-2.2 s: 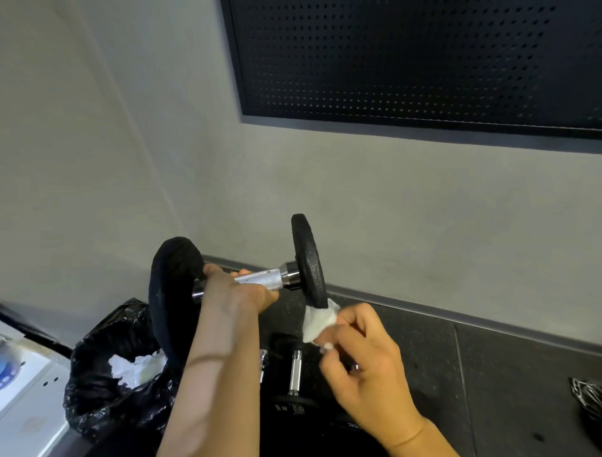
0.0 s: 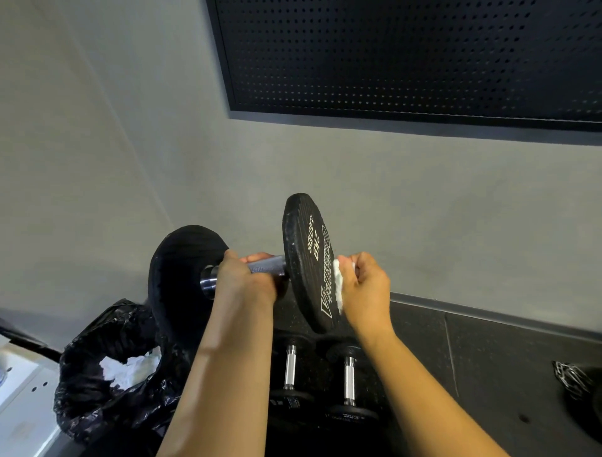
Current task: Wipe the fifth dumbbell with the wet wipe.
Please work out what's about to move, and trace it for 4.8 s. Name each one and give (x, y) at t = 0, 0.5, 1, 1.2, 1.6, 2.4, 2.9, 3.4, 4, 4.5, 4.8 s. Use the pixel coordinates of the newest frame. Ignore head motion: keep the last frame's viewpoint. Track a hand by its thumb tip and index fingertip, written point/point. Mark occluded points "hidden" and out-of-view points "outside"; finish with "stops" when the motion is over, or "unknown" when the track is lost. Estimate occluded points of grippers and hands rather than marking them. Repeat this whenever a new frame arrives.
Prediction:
black 2 kg dumbbell with chrome handle: (250, 270) (254, 274) (257, 277) (271, 286) (295, 294) (300, 302) (308, 311) (311, 317) (314, 313) (310, 317) (316, 316)
crumpled white wet wipe: (338, 283) (333, 314) (344, 261) (347, 247) (298, 231) (311, 240) (325, 243) (327, 252) (339, 249) (332, 260) (335, 262)
right hand: (341, 256)/(347, 277) (340, 290)/(333, 310) (353, 237)/(351, 255) (361, 224)/(363, 242) (304, 237)/(303, 235) (303, 252)/(300, 240) (321, 250)/(325, 227) (318, 267)/(321, 254) (335, 258)/(337, 249) (322, 271)/(325, 260) (321, 276)/(329, 269)

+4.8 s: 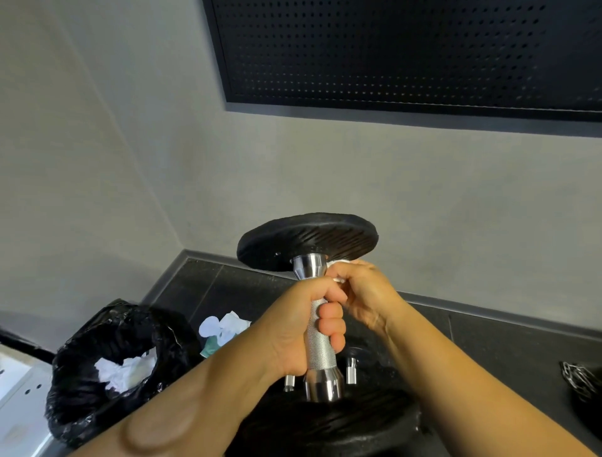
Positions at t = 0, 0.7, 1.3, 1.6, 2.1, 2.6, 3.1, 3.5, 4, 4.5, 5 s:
black 2 kg dumbbell with chrome handle: (318, 327) (311, 324) (293, 338) (286, 343) (281, 343) (274, 337) (267, 327) (280, 334) (278, 334) (273, 340) (278, 346)
crumpled white wet wipe: (338, 265) (337, 264) (352, 251) (307, 266) (272, 233) (339, 256) (323, 258) (344, 268) (352, 251) (340, 253) (327, 257)
left hand: (350, 302)/(331, 303) (336, 291)/(336, 289) (311, 309)/(308, 307) (308, 307)/(304, 304) (307, 312)/(306, 295) (305, 301)/(298, 320) (283, 272)/(280, 271) (298, 294)/(295, 304) (300, 305)/(290, 309) (297, 307)/(289, 316) (315, 305)/(300, 322)
right hand: (322, 280)/(332, 273) (332, 271)/(343, 255) (348, 257)/(336, 246) (297, 264)/(290, 255) (265, 242)/(277, 244) (328, 250)/(333, 263) (321, 262)/(309, 247) (349, 271)/(329, 258) (353, 263)/(334, 255) (339, 247)/(340, 255) (322, 257)/(339, 266)

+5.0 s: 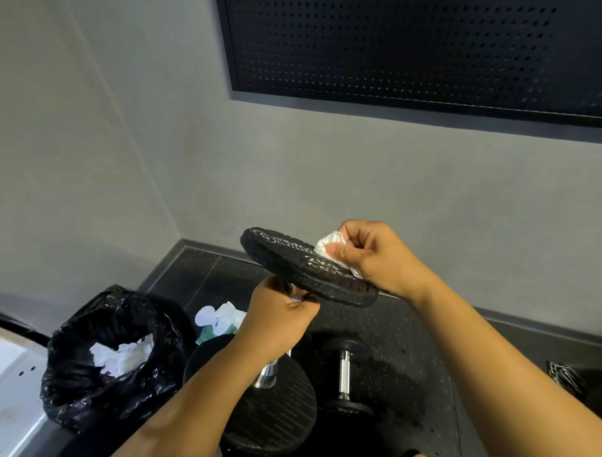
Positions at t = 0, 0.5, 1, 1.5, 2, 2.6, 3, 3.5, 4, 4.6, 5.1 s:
black 2 kg dumbbell with chrome handle: (280, 332) (282, 337) (294, 347) (284, 338) (279, 342) (287, 345) (276, 340) (274, 333) (285, 338) (293, 331) (297, 322)
crumpled white wet wipe: (331, 247) (326, 256) (297, 227) (349, 264) (302, 253) (321, 245) (348, 268) (330, 264) (354, 261) (338, 259) (340, 259)
left hand: (318, 294)/(303, 309) (315, 303)/(308, 314) (338, 327)/(332, 337) (321, 303)/(314, 310) (324, 311)/(316, 326) (327, 314)/(315, 329) (308, 302)/(301, 319) (311, 285)/(304, 301) (307, 306)/(302, 308) (315, 301)/(302, 301) (316, 292)/(299, 288)
right hand: (326, 247)/(343, 256) (316, 260)/(330, 274) (287, 230)/(298, 244) (339, 267)/(349, 279) (288, 253)/(306, 270) (313, 244)/(328, 264) (335, 268)/(349, 286) (319, 253)/(318, 268) (346, 251)/(350, 269) (343, 253)/(336, 256) (343, 264)/(353, 263)

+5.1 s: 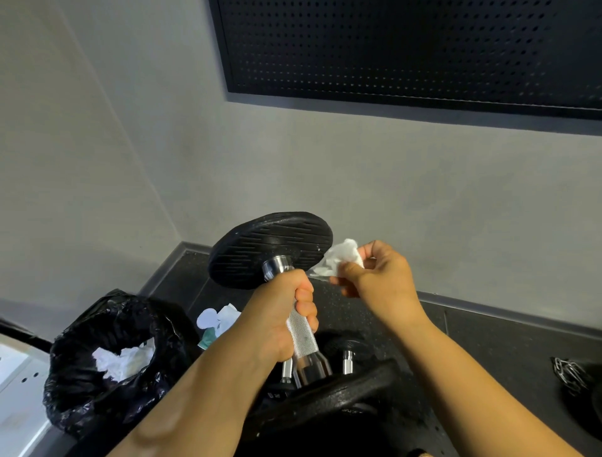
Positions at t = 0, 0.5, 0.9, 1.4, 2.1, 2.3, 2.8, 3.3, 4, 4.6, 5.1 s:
black 2 kg dumbbell with chrome handle: (296, 323) (304, 326) (305, 323) (297, 323) (288, 324) (289, 325) (292, 327) (292, 323) (288, 309) stops
crumpled white wet wipe: (339, 259) (326, 257) (329, 257) (337, 268) (313, 236) (299, 239) (321, 234) (343, 239) (321, 256) (307, 253) (328, 257)
left hand: (315, 293)/(297, 289) (323, 297)/(305, 294) (323, 292)/(321, 291) (316, 296)/(298, 291) (303, 291)/(303, 292) (303, 290)/(305, 291) (312, 299)/(309, 294) (311, 298)/(307, 288) (307, 265)/(290, 261) (298, 264)/(284, 262) (306, 276)/(288, 262)
right hand: (342, 264)/(352, 263) (322, 263)/(326, 266) (324, 257)/(325, 258) (348, 268)/(349, 267) (318, 240)/(307, 228) (308, 242)/(304, 236) (322, 229)/(324, 240) (343, 241)/(341, 245) (318, 259)/(319, 256) (294, 253)/(303, 254) (323, 260)/(324, 254)

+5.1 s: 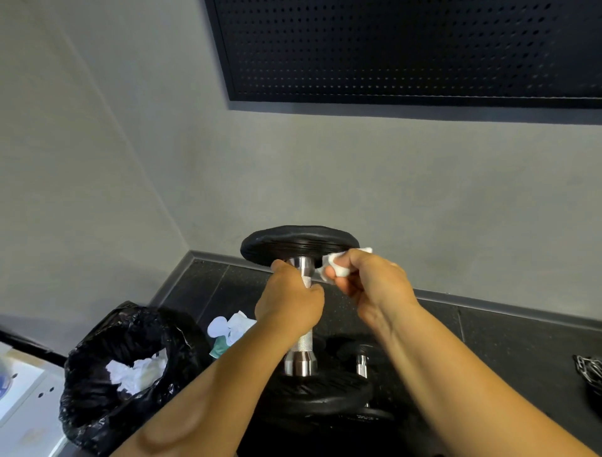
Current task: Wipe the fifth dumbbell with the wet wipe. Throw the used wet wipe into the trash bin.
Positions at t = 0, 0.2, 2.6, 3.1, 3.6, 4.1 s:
black 2 kg dumbbell with chrome handle: (301, 318) (300, 325) (427, 383) (428, 388) (430, 384) (425, 378)
crumpled white wet wipe: (339, 264) (368, 267) hidden hidden hidden (409, 337)
left hand: (316, 284)/(298, 270) (315, 294)/(306, 281) (423, 389)/(424, 377) (423, 393)/(428, 379) (423, 379)/(414, 365) (385, 333)/(384, 323)
right hand: (333, 268)/(334, 261) (363, 271)/(363, 265) (430, 388)/(425, 392) (424, 396)/(418, 396) (432, 383)/(425, 390) (406, 341)/(410, 336)

